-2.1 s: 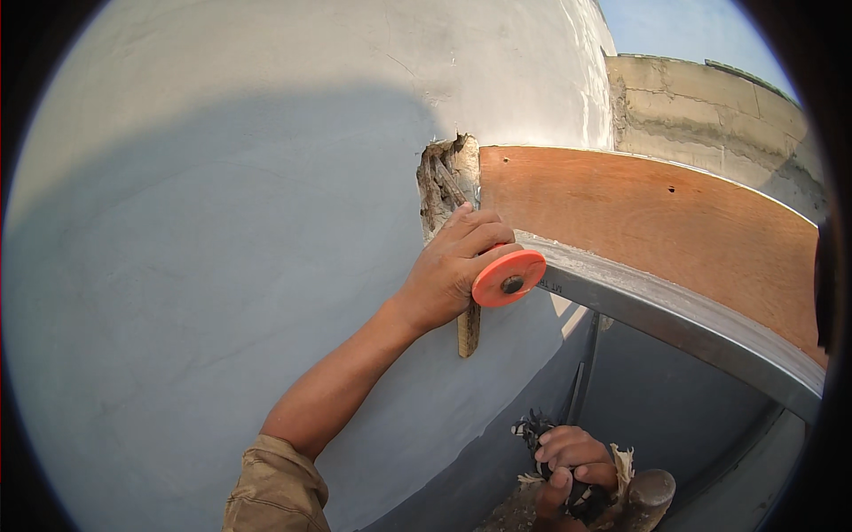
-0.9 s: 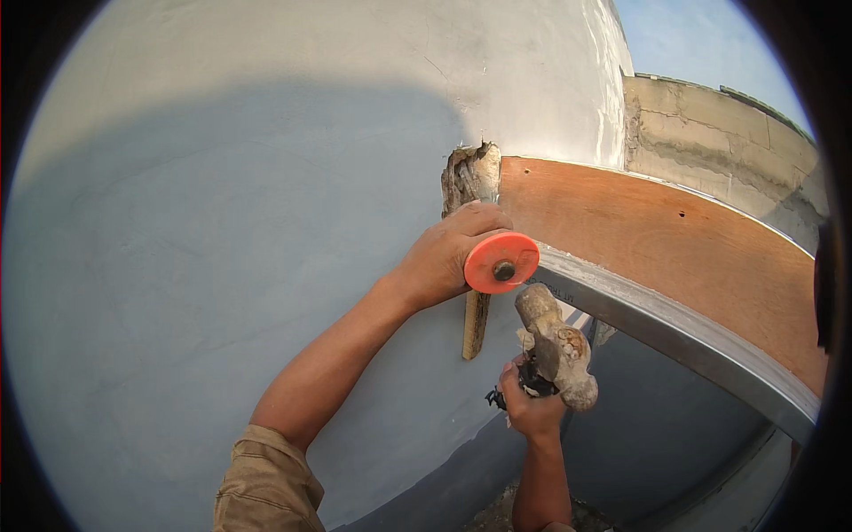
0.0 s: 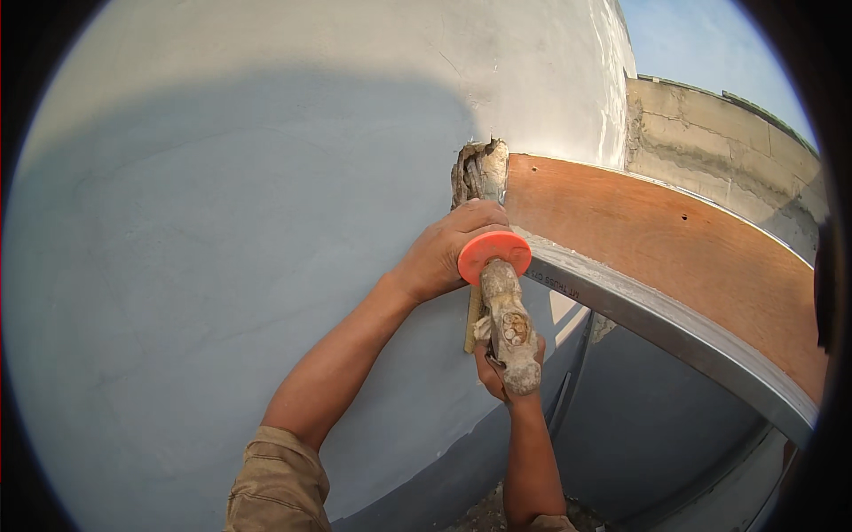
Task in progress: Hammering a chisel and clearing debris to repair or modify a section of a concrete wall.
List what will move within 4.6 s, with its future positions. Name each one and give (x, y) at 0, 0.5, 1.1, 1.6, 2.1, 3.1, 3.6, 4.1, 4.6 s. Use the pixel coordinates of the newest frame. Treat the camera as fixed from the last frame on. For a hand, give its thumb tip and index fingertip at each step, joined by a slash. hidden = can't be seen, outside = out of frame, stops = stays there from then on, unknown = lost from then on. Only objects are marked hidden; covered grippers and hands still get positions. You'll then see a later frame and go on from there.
steel chisel with orange hand guard: (494, 251) (451, 147) (476, 95) (477, 98) (561, 274) (445, 249) (447, 241) (446, 245) (442, 238)
ball-peen hammer with wrapped handle: (507, 340) (572, 412) (642, 71) (562, 113) (757, 277) (528, 449) (446, 418) (434, 450) (408, 470)
left hand: (499, 268)/(508, 242) (461, 171)/(463, 159) (491, 120)/(486, 108) (491, 127)/(491, 113) (565, 285)/(575, 261) (466, 250)/(465, 220) (466, 247)/(458, 213) (464, 242)/(464, 216) (464, 237)/(458, 208)
right hand: (482, 355)/(488, 341) (535, 414)/(551, 405) (586, 23)/(611, 58) (557, 92)/(584, 118) (745, 268)/(734, 260) (502, 457)/(526, 438) (459, 431)/(461, 398) (446, 439)/(443, 418) (429, 408)/(433, 403)

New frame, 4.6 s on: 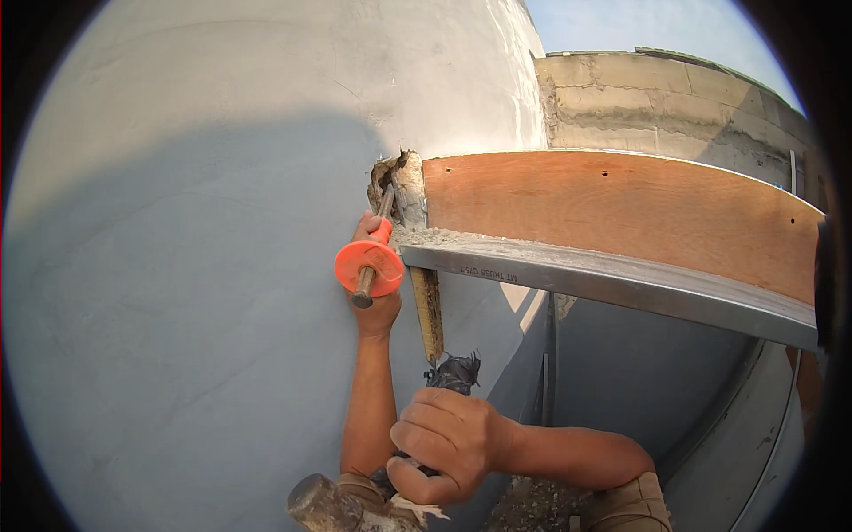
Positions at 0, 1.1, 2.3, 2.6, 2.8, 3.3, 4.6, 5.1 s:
steel chisel with orange hand guard: (371, 259) (439, 291) (477, 517) (476, 515) (471, 519) (468, 518) (466, 522) (478, 522)
ball-peen hammer with wrapped handle: (393, 487) (505, 424) outside outside outside outside outside outside
left hand: (392, 253)/(380, 227) (454, 300)/(444, 272) (466, 515)/(482, 520) (463, 517)/(477, 517) (458, 519)/(471, 519) (454, 520)/(466, 520) (453, 523)/(465, 524) (465, 524)/(476, 525)
right hand: (396, 423)/(396, 418) (481, 443)/(489, 422) (460, 389)/(453, 370) (406, 177)/(411, 179) (405, 173)/(410, 177) (403, 174)/(412, 179) (421, 198)/(417, 199) (424, 206)/(426, 210)

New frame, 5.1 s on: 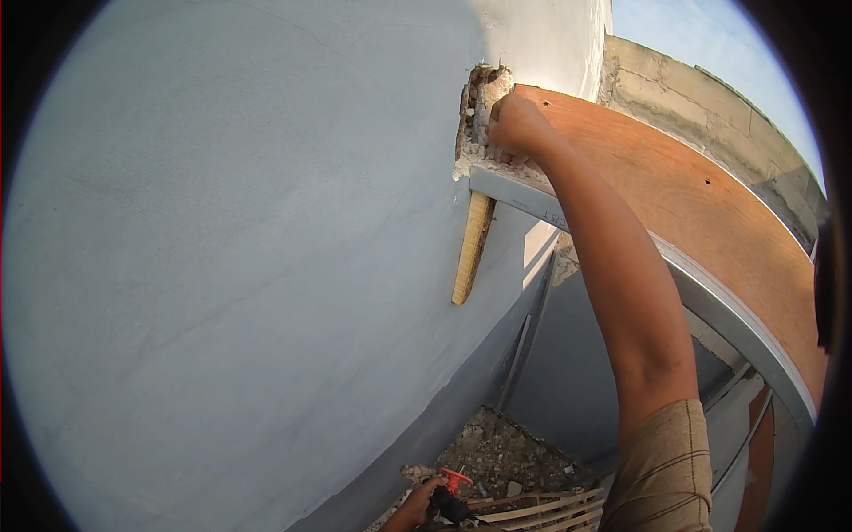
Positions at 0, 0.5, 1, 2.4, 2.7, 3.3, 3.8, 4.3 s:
steel chisel with orange hand guard: (454, 480) (454, 478) (470, 492) (464, 494) (461, 492) (465, 489) (469, 492) (462, 491)
left hand: (442, 480)/(451, 483) (443, 477)/(452, 480) (459, 487)/(467, 495) (454, 489)/(464, 496) (451, 487)/(462, 495) (457, 484)/(464, 492) (461, 486)/(467, 495) (454, 488)/(463, 496)
right hand: (498, 132)/(496, 137) (499, 147)/(502, 158) (480, 149)/(490, 151) (488, 113)/(486, 114) (489, 120)/(487, 112) (483, 160)/(490, 170) (521, 198)/(567, 226) (471, 195)/(492, 160)

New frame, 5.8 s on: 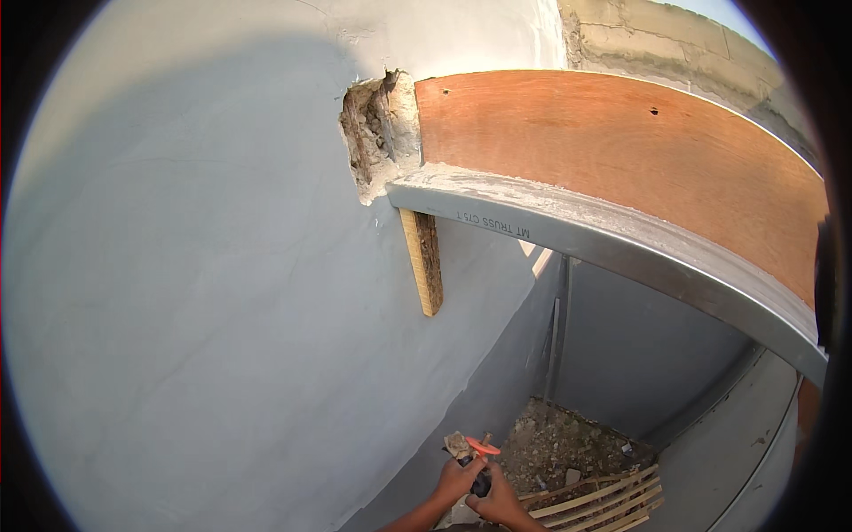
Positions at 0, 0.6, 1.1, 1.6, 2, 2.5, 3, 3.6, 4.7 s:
steel chisel with orange hand guard: (481, 448) (392, 404) (283, 126) (328, 107) (327, 86) (348, 98) (338, 80) (346, 67) (424, 26)
ball-peen hammer with wrapped handle: (470, 465) (538, 449) (542, 462) (610, 394) hidden (253, 124) (397, 45) hidden outside
left hand: (480, 458)/(482, 456) (411, 417)/(409, 404) (331, 127)/(318, 106) (338, 125)/(336, 120) (341, 102)/(341, 90) (359, 96)/(356, 66) (363, 93)/(361, 66) (363, 91)/(358, 73) (437, 68)/(431, 40)
right hand: (466, 496)/(482, 466) (509, 469)/(516, 449) (512, 477)/(526, 450) (577, 423)/(599, 357) unknown

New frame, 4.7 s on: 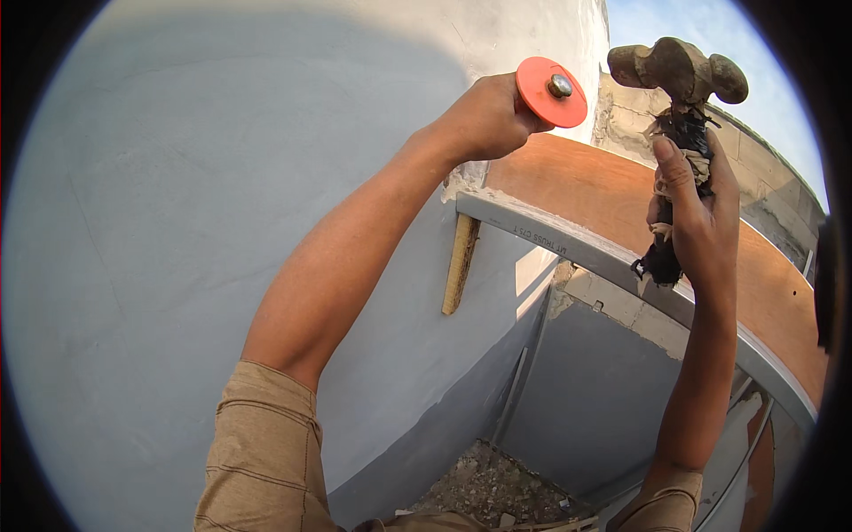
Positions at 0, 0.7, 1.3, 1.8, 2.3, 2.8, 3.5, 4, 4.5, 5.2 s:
steel chisel with orange hand guard: (545, 96) (570, 115) (572, 114) (583, 132) (557, 128) (547, 110) (490, 105) (492, 132) (497, 142) (470, 233)
ball-peen hammer with wrapped handle: (680, 138) (634, 156) (700, 155) (692, 211) (727, 196) (690, 192) (707, 104) (675, 136) (558, 200) (552, 459)
left hand: (545, 126)/(542, 106) (561, 140)/(565, 123) (566, 137)/(567, 117) (577, 154)/(578, 134) (558, 155)/(551, 135) (547, 137)/(542, 121) (496, 134)/(492, 114) (494, 155)/(498, 131) (507, 163)/(506, 135) (493, 224)/(497, 202)
right hand: (657, 140)/(658, 141) (649, 120)/(647, 144) (695, 121)/(687, 143) (686, 207)/(680, 219) (724, 196)/(710, 194) (685, 183)/(675, 197) (670, 118)/(661, 109) (636, 115)/(640, 106) (585, 189)/(595, 179) (528, 467)/(539, 455)

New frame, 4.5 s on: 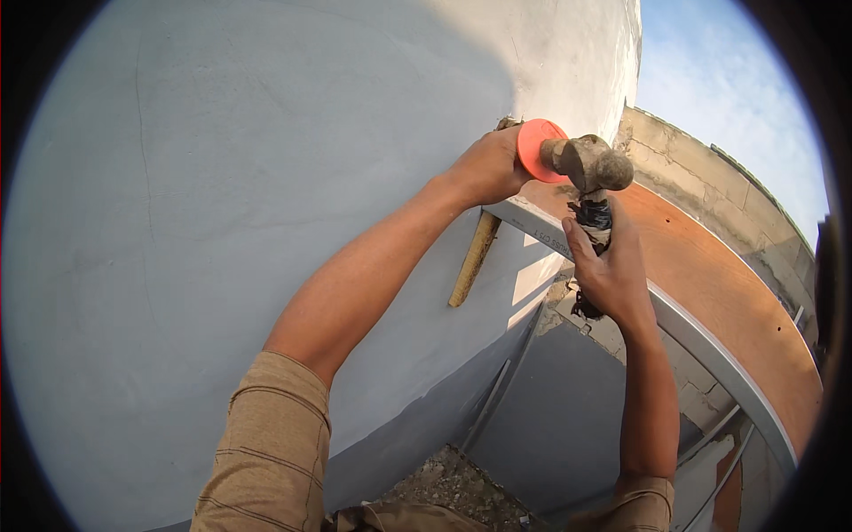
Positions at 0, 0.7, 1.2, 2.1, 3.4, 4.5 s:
steel chisel with orange hand guard: (537, 150) (501, 227) (493, 160) (496, 142) (499, 156) (505, 220)
ball-peen hammer with wrapped handle: (591, 206) (538, 458) (502, 471) (483, 469) (496, 452) (549, 299)
left hand: (542, 170)/(544, 146) (521, 223)/(530, 203) (514, 159)/(517, 147) (507, 158)/(510, 147) (504, 176)/(506, 166) (518, 226)/(517, 199)
right hand: (617, 200)/(623, 194) (515, 463)/(525, 453) (484, 477)/(486, 477) (465, 479)/(468, 481) (480, 460)/(484, 453) (535, 330)/(542, 323)

